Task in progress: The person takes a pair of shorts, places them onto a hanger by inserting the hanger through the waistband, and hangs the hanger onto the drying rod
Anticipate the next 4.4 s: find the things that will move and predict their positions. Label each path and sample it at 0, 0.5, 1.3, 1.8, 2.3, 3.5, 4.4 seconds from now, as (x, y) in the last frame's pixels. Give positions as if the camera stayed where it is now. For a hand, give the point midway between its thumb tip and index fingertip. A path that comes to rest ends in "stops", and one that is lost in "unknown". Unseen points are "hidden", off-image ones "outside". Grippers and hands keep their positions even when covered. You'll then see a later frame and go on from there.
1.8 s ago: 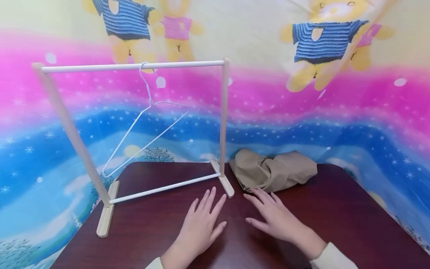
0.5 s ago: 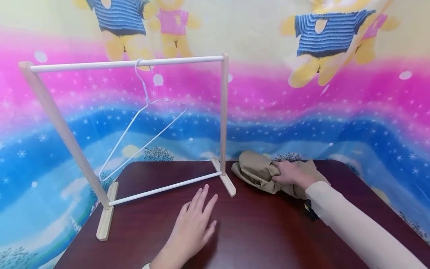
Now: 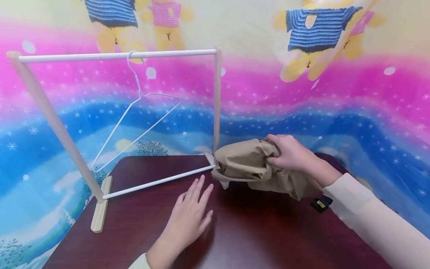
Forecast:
khaki drawstring shorts: (263, 168) (255, 177) (240, 194) (236, 193) (232, 189) (242, 192) (249, 188)
left hand: (214, 199) (207, 205) (222, 178) (216, 192) (213, 170) (240, 169) (228, 170)

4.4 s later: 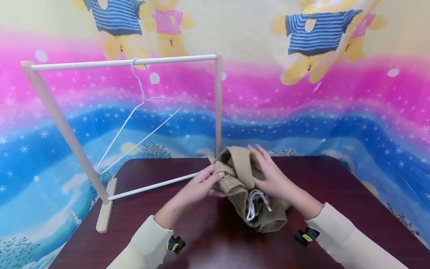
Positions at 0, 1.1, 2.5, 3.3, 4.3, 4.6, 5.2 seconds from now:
khaki drawstring shorts: (249, 190) (249, 194) (249, 166) (266, 167) (272, 177) (269, 177) (266, 176)
left hand: (228, 173) (207, 151) (222, 140) (232, 142) (236, 166) (247, 178) (235, 181)
right hand: (253, 160) (261, 201) (276, 137) (297, 143) (251, 187) (242, 187) (246, 173)

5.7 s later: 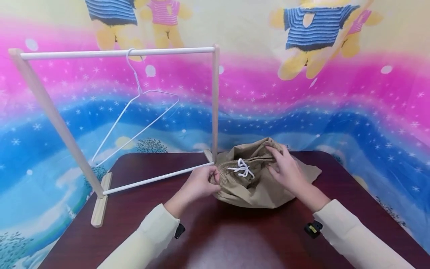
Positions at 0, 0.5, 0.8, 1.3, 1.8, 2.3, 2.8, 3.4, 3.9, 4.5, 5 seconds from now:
khaki drawstring shorts: (259, 175) (257, 170) (252, 154) (261, 124) (272, 155) (247, 192) (233, 192) (217, 190) stops
left hand: (220, 187) (215, 165) (234, 117) (255, 81) (238, 142) (214, 173) (199, 165) (172, 170) (173, 176) (170, 173) (156, 122)
right hand: (272, 156) (287, 151) (286, 119) (318, 68) (320, 132) (294, 178) (269, 178) (253, 175) stops

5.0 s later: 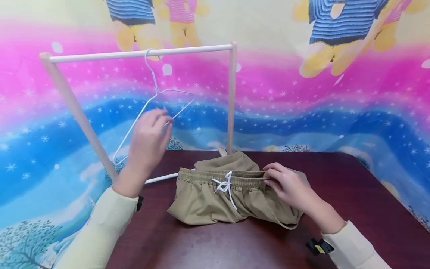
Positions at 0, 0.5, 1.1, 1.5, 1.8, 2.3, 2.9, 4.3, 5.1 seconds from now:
white wire hanger: (155, 109) (155, 110) (152, 109) (152, 111) (154, 103) (166, 111) (192, 166) (212, 179) (228, 175)
left hand: (172, 122) (147, 101) (145, 101) (144, 98) (145, 91) (154, 102) (179, 165) (200, 178) (219, 171)
right hand: (267, 180) (269, 181) (274, 186) (277, 189) (279, 189) (279, 190) (279, 188) (277, 182) (266, 179)

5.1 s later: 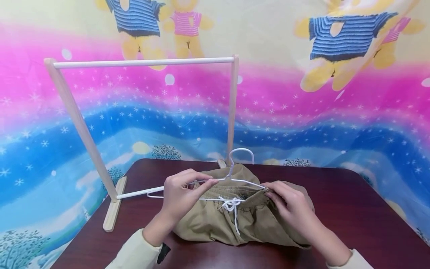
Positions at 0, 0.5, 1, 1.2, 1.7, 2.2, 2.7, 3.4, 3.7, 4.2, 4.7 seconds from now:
white wire hanger: (227, 186) (235, 188) (239, 187) (249, 180) (254, 177) (259, 177) (260, 179) (255, 193) (248, 192) (241, 188) (233, 184)
left hand: (217, 182) (225, 183) (222, 181) (202, 170) (198, 187) (194, 192) (183, 181) (200, 184) (214, 191) (206, 188) (192, 186)
right hand: (266, 192) (260, 188) (261, 186) (270, 181) (274, 181) (280, 182) (282, 185) (276, 196) (271, 195) (279, 198) (286, 199)

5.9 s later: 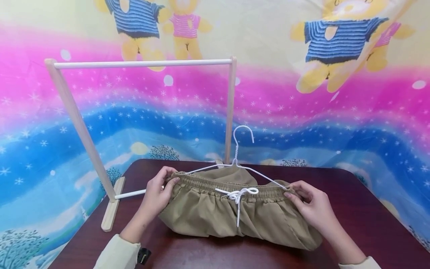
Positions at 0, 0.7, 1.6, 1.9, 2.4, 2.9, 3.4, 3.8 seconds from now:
khaki drawstring shorts: (236, 211) (237, 212) (241, 207) (252, 183) (284, 178) (258, 152) (227, 174) (210, 184)
white wire hanger: (234, 175) (233, 176) (231, 171) (222, 135) (251, 111) (201, 100) (176, 104) (173, 111)
left hand: (180, 177) (188, 176) (199, 169) (195, 148) (220, 129) (175, 117) (155, 123) (144, 122)
right hand: (290, 194) (288, 191) (292, 187) (277, 199) unknown

